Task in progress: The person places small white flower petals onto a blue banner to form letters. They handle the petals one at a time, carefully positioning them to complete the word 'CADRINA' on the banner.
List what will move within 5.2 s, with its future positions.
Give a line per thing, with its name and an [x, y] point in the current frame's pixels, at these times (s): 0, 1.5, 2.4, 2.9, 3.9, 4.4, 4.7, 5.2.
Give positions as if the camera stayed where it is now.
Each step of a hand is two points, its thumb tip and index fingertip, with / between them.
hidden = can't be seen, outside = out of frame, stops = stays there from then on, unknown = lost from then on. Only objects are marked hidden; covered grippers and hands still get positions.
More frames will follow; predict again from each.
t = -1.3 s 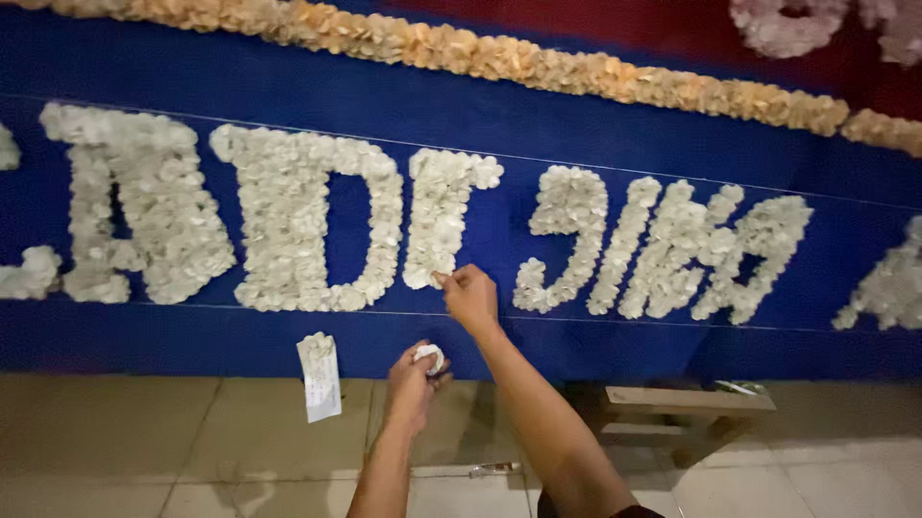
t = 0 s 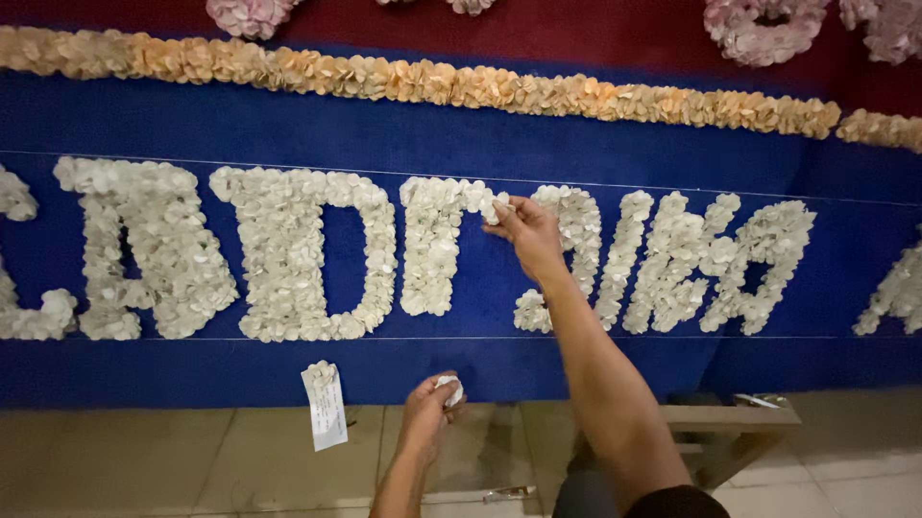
white flower petal: hidden [513, 221] [503, 195] stops
white flower petal: hidden hidden hidden hidden [509, 291] [474, 239] [466, 216] [468, 218]
right hand: [498, 209]/[495, 206] [517, 225]/[511, 223] [498, 190]/[502, 216] [513, 212]/[510, 227] [511, 295]/[514, 288] [477, 237]/[473, 237] [467, 215]/[466, 218] [470, 215]/[467, 218]

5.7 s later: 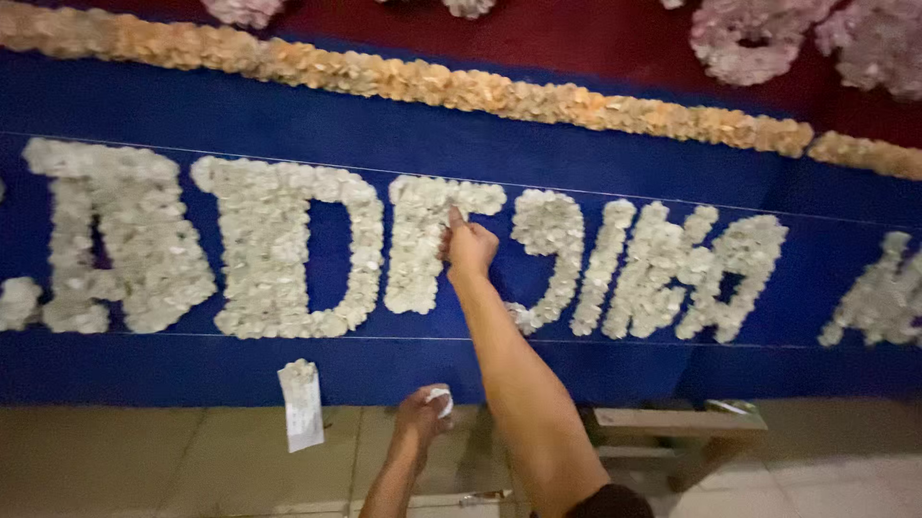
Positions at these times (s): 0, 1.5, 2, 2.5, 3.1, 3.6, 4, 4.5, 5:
bunch of white flower petals: [439, 401] [423, 369] [416, 374] [424, 374] [422, 388] [423, 392] [427, 390] [434, 397] [393, 376]
white flower petal: hidden [433, 344] [450, 265] [447, 236] [447, 233] hidden hidden hidden hidden
white flower petal: hidden hidden hidden hidden [435, 349] [452, 250] [455, 243] [447, 250] hidden
left hand: [441, 399]/[445, 393] [434, 366]/[425, 350] [418, 366]/[420, 360] [430, 370]/[427, 360] [421, 364]/[428, 364] [422, 364]/[429, 367] [424, 363]/[432, 367] [439, 372]/[444, 369] [390, 357]/[397, 355]
right hand: [450, 205]/[448, 228] [435, 343]/[429, 346] [451, 262]/[448, 262] [455, 227]/[454, 221] [439, 343]/[437, 348] [453, 247]/[453, 246] [462, 248]/[480, 251] [525, 280]/[524, 273] [458, 273]/[455, 276]

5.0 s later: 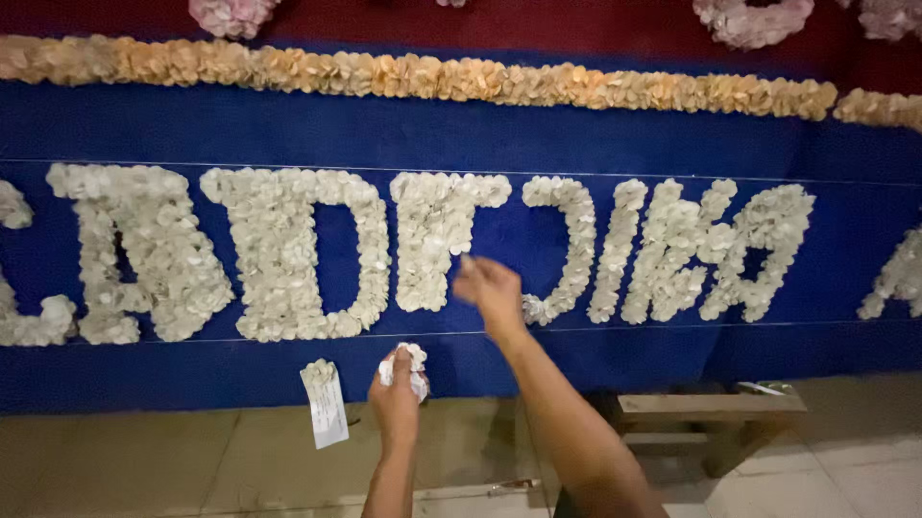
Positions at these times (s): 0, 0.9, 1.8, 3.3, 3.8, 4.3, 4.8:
bunch of white flower petals: [406, 370] [424, 375] [419, 381] [432, 392] [437, 393] [428, 378] [433, 382]
white flower petal: [467, 265] [453, 244] [454, 241] hidden hidden hidden hidden
left hand: [402, 351]/[410, 349] [426, 357]/[434, 357] [417, 354]/[425, 345] [412, 345]/[429, 345] [419, 350]/[433, 354] [388, 352]/[423, 346] [423, 363]/[419, 346]
right hand: [466, 265]/[463, 269] [452, 240]/[452, 239] [459, 285]/[453, 280] [463, 286]/[459, 281] [453, 257]/[464, 264] [440, 374]/[439, 349] [439, 381]/[441, 376]

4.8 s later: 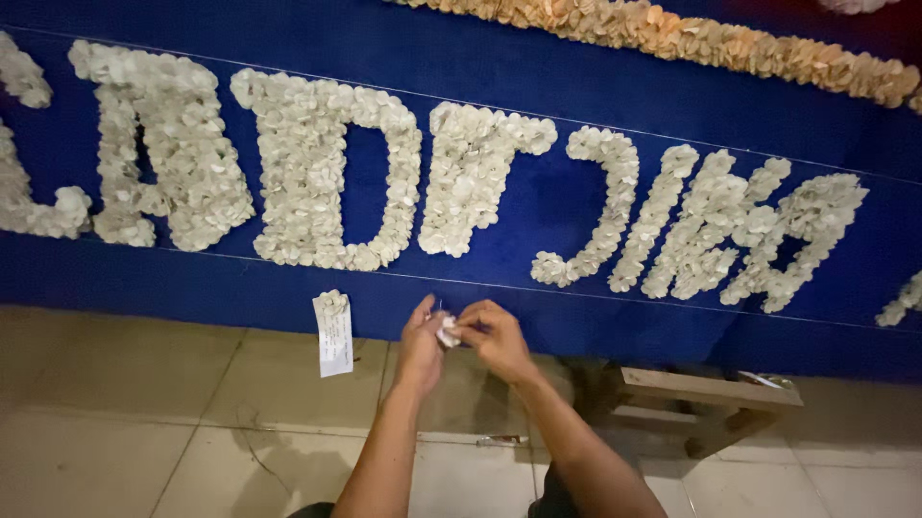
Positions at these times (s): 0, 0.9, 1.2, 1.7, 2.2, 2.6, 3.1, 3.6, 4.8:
bunch of white flower petals: [447, 331] [432, 305] [451, 315] [444, 311] [448, 313] [451, 317] [457, 317] [455, 321] hidden
white flower petal: hidden hidden hidden [477, 287] [478, 237] [473, 229] [473, 227] [479, 234] hidden
left hand: [439, 312]/[435, 294] [428, 310]/[439, 303] [453, 322]/[451, 297] [444, 311]/[448, 304] [448, 317]/[451, 311] [453, 318]/[456, 311] [459, 321]/[462, 312] [456, 326]/[438, 296] [474, 332]/[462, 313]
right hand: [454, 331]/[457, 326] [482, 304]/[485, 296] [460, 316]/[455, 311] [485, 277]/[475, 280] [479, 236]/[478, 234] [471, 224]/[469, 222] [475, 224]/[472, 221] [463, 313]/[458, 307] [524, 252]/[543, 251]

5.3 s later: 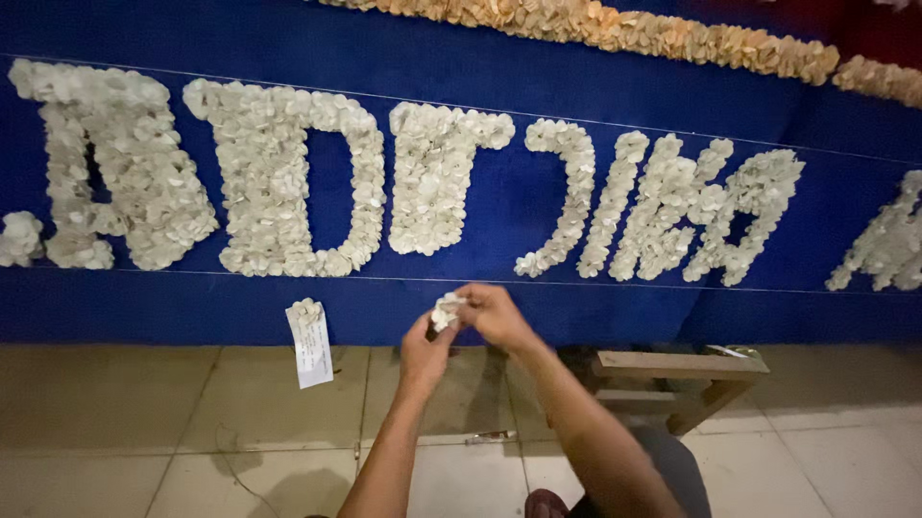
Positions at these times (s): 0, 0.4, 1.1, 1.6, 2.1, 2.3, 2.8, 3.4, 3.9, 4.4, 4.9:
white flower petal: hidden hidden hidden hidden hidden hidden [451, 268] [449, 252] [441, 253] hidden hidden
left hand: [453, 325]/[444, 311] [437, 315]/[445, 316] [439, 323]/[443, 314] [436, 322]/[424, 305] [439, 323]/[425, 306] [426, 316]/[428, 313] [426, 317]/[421, 315] [430, 317]/[429, 316] [433, 323]/[429, 312] [441, 327]/[435, 317] [434, 321]/[427, 314]
right hand: [455, 308]/[450, 301] [446, 308]/[438, 306] [450, 257]/[447, 256] [438, 264]/[445, 273] [445, 300]/[439, 300] [446, 305]/[438, 300] [450, 268]/[456, 273] [449, 247]/[447, 241] [441, 318]/[435, 317] [447, 268]/[443, 263] [453, 277]/[472, 290]

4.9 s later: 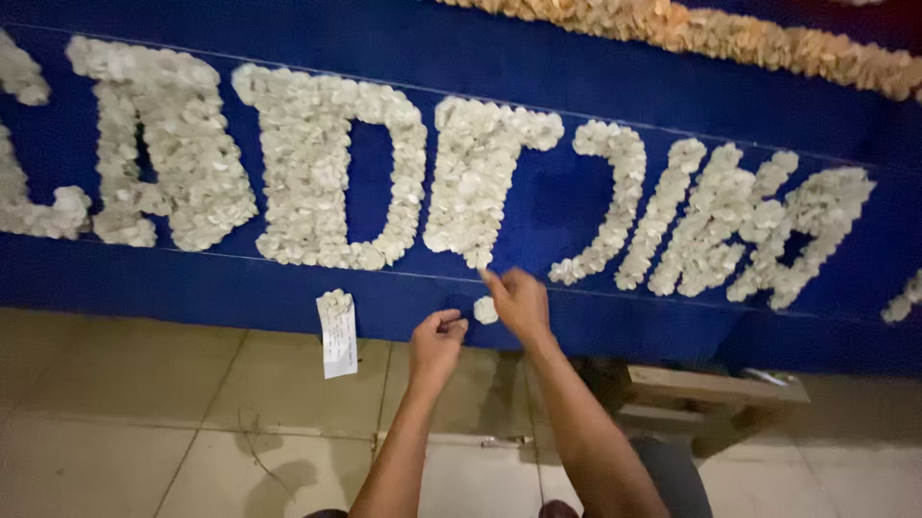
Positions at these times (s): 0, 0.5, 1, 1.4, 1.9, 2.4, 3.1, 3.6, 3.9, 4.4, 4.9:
white flower petal: [486, 309] [467, 291] [448, 250] [445, 246] [444, 242] [444, 242] [444, 242] hidden hidden hidden hidden
white flower petal: hidden hidden hidden hidden hidden [458, 286] [457, 283] [455, 252] stops
white flower petal: hidden hidden hidden hidden hidden hidden hidden hidden [570, 274] [570, 273] [485, 300]
left hand: [464, 320]/[458, 312] [457, 323]/[451, 318] [462, 330]/[456, 324] [458, 329]/[455, 325] [468, 335]/[463, 332] [453, 319]/[445, 314] [467, 346]/[459, 343] [470, 355]/[462, 344] [465, 358]/[459, 352] [477, 361]/[467, 357] [472, 352]/[465, 348]
right hand: [486, 277]/[504, 292] [468, 295]/[467, 289] [444, 246]/[445, 244] [443, 243]/[462, 251] [544, 270]/[548, 268] [461, 289]/[457, 282] [459, 286]/[455, 281] [451, 253]/[456, 248] [452, 249]/[472, 255] [568, 274]/[567, 280] [486, 305]/[487, 296]

